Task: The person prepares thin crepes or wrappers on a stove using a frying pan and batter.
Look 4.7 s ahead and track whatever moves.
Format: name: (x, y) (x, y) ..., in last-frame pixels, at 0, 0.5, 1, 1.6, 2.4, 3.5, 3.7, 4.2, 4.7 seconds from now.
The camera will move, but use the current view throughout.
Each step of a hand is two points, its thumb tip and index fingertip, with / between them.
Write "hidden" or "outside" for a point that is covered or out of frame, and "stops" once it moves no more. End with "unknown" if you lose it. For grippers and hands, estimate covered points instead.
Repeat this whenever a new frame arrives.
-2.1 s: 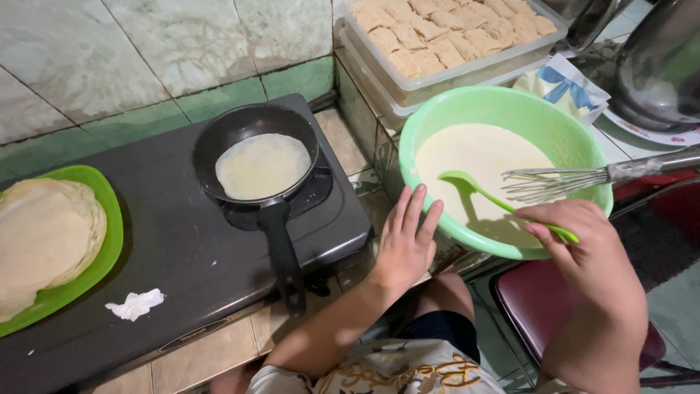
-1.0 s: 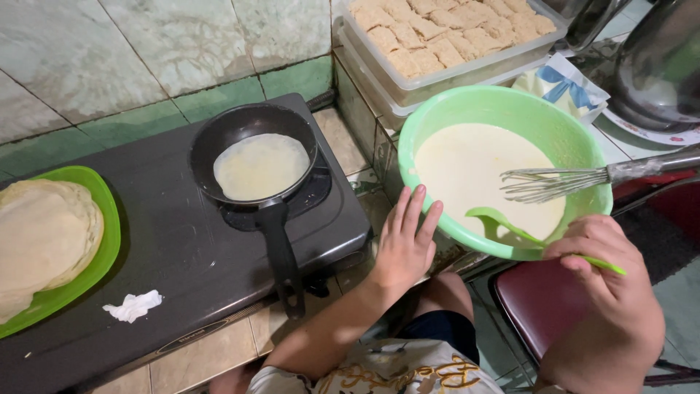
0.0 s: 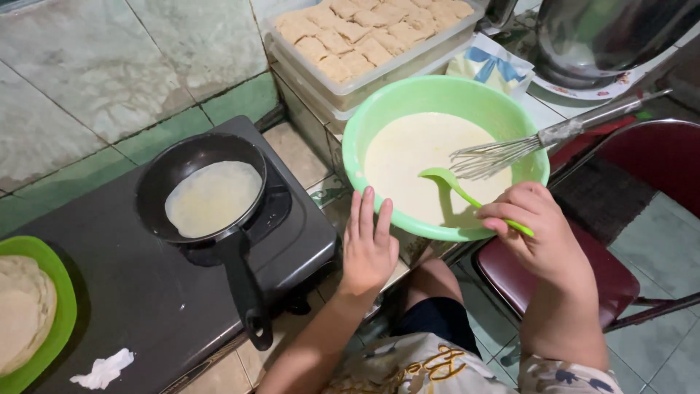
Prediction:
green plastic ladle: (472, 201) (475, 221) (473, 214) (485, 221) (523, 199) (482, 204) stops
left hand: (383, 232)/(385, 198) (384, 231)/(385, 199) (384, 231)/(386, 198) (384, 231)/(385, 198) (382, 231)/(383, 199) (384, 230)/(383, 197) (375, 232)/(364, 198) (282, 276)/(291, 261) (255, 253)/(269, 247)
right hand: (483, 227)/(483, 213) (493, 240)/(488, 230) (475, 244)/(476, 225) (506, 246)/(505, 228) (563, 194)/(560, 183) (517, 237)/(547, 224) (460, 268)/(480, 263) (389, 292)/(386, 287) (309, 264)/(290, 261)

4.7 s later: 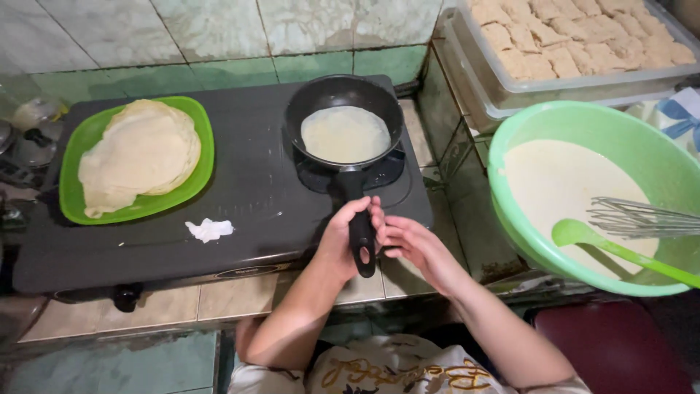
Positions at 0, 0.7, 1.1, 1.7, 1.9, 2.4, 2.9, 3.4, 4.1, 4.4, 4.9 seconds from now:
black frying pan: (345, 131) (342, 124) (342, 123) (341, 126) (324, 121) (131, 108) (31, 109) (39, 88) (69, 85) (46, 76) (346, 103)
thin pale crepe: (345, 135) (344, 128) (345, 127) (344, 130) (330, 124) (157, 112) (56, 108) (110, 125) (165, 143) (176, 147) (176, 147)
left hand: (363, 197)/(376, 198) (357, 216)/(358, 230) (357, 219)/(356, 232) (347, 206)/(344, 220) (324, 198)/(320, 210) (151, 209)/(146, 228) (94, 219)/(84, 234) (93, 233)/(85, 240) (88, 234)/(55, 239) (125, 224)/(119, 236) (313, 220)/(300, 233)
right hand: (405, 230)/(386, 219) (369, 212)/(365, 228) (369, 213)/(364, 232) (370, 216)/(349, 232) (385, 228)/(370, 208) (305, 145)/(290, 108) (126, 78)/(136, 54) (175, 40)/(183, 25) (227, 19)/outside outside (472, 284)/(473, 280)

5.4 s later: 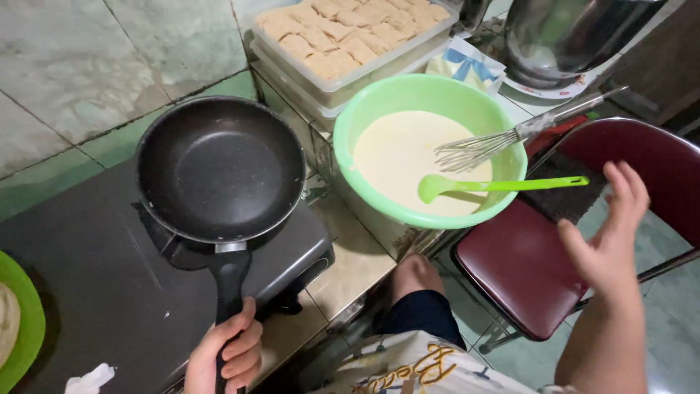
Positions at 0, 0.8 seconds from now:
green plastic ladle: (499, 186) (481, 150)
black frying pan: (222, 180) (261, 186)
left hand: (237, 315)/(236, 327) (266, 312)/(263, 320)
right hand: (565, 223)/(609, 167) (508, 118)/(493, 136)

